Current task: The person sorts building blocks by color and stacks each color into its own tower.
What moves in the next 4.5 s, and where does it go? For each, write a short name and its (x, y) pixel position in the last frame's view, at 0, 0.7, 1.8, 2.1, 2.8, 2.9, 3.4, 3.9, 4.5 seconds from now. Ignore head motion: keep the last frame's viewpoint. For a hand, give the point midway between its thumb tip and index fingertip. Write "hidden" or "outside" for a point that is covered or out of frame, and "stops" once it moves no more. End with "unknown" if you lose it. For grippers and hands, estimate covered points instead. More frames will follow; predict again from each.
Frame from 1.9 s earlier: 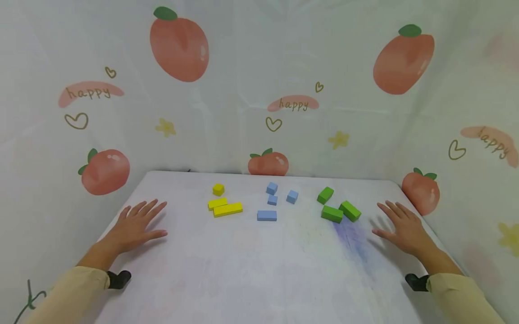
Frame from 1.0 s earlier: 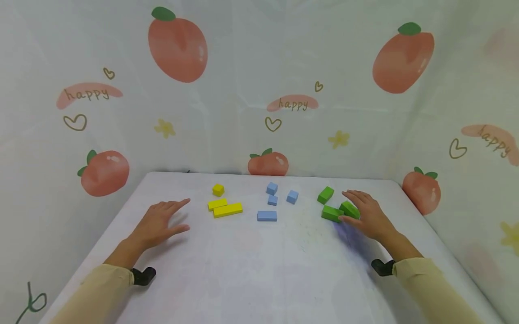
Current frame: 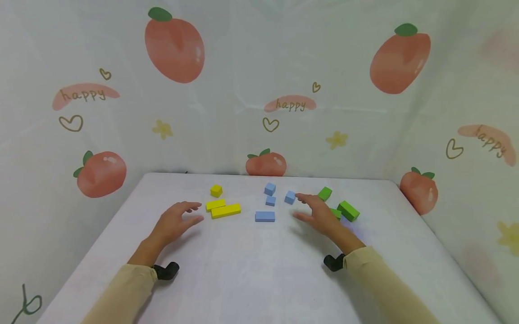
right hand: (293, 206) (266, 205) (238, 206) (236, 207) (235, 209) (234, 210) (234, 214) stops

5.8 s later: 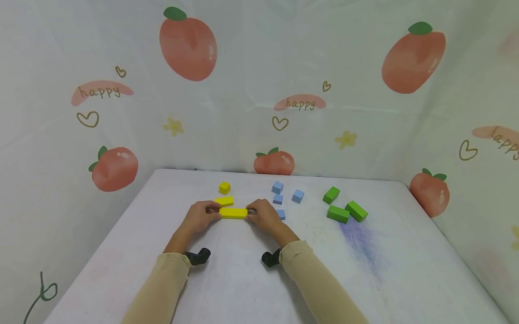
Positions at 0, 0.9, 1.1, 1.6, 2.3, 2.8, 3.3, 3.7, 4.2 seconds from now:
left hand: (217, 213) (212, 202) (212, 203) (214, 203) (213, 203) (213, 204) (214, 207) stops

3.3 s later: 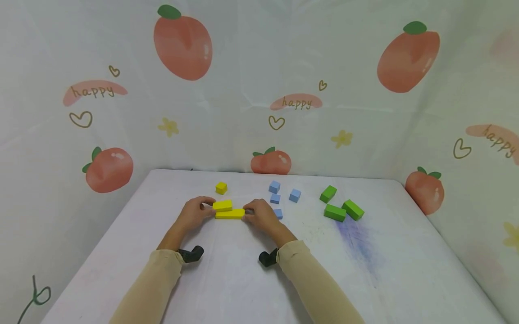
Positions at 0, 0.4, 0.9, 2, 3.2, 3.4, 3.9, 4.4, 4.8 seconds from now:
yellow cube: (221, 188) (221, 188) (221, 188) (221, 188) (221, 188) (221, 188) (220, 191) (219, 195) (212, 197)
left hand: (211, 207) (213, 210) (214, 209) (215, 203) (216, 186) (216, 189) (215, 191) (212, 195) (205, 196)

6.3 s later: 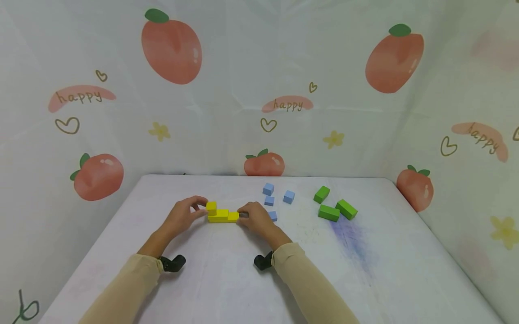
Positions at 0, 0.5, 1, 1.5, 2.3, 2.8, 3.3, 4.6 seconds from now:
left hand: (204, 208) (205, 210) (205, 209) (207, 203) (231, 211) (243, 213) (254, 216) (258, 218)
right hand: (234, 218) (234, 218) (234, 218) (236, 214) (252, 216) (264, 219) (272, 217) (273, 216)

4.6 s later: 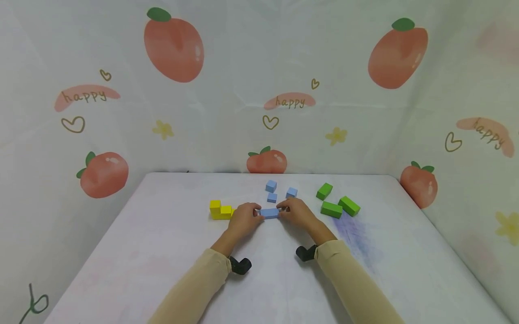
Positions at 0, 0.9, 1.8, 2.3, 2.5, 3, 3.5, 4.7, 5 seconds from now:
small flat blue block: (272, 197) (272, 197) (272, 197) (272, 197) (271, 198) (272, 199) (273, 203) (273, 209) (273, 209)
right hand: (276, 213) (275, 213) (277, 203) (275, 199) (274, 200) (274, 201) (274, 205) (275, 209) (278, 203)

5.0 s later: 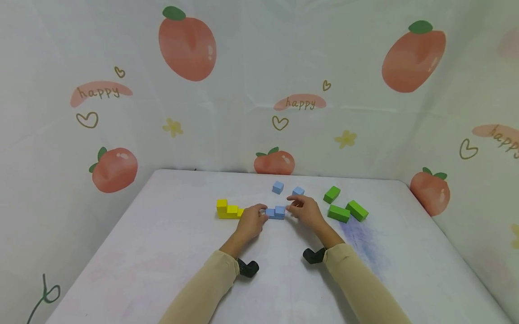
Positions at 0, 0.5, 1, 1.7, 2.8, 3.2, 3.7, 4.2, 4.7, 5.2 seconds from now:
blue cube: (278, 187) (278, 187) (278, 187) (278, 187) (278, 190) (280, 193) (282, 194) (281, 201) (280, 205) (280, 206)
right hand: (285, 205) (284, 197) (283, 192) (280, 188) (280, 190) (282, 192) (285, 194) (283, 201) (283, 204) (282, 205)

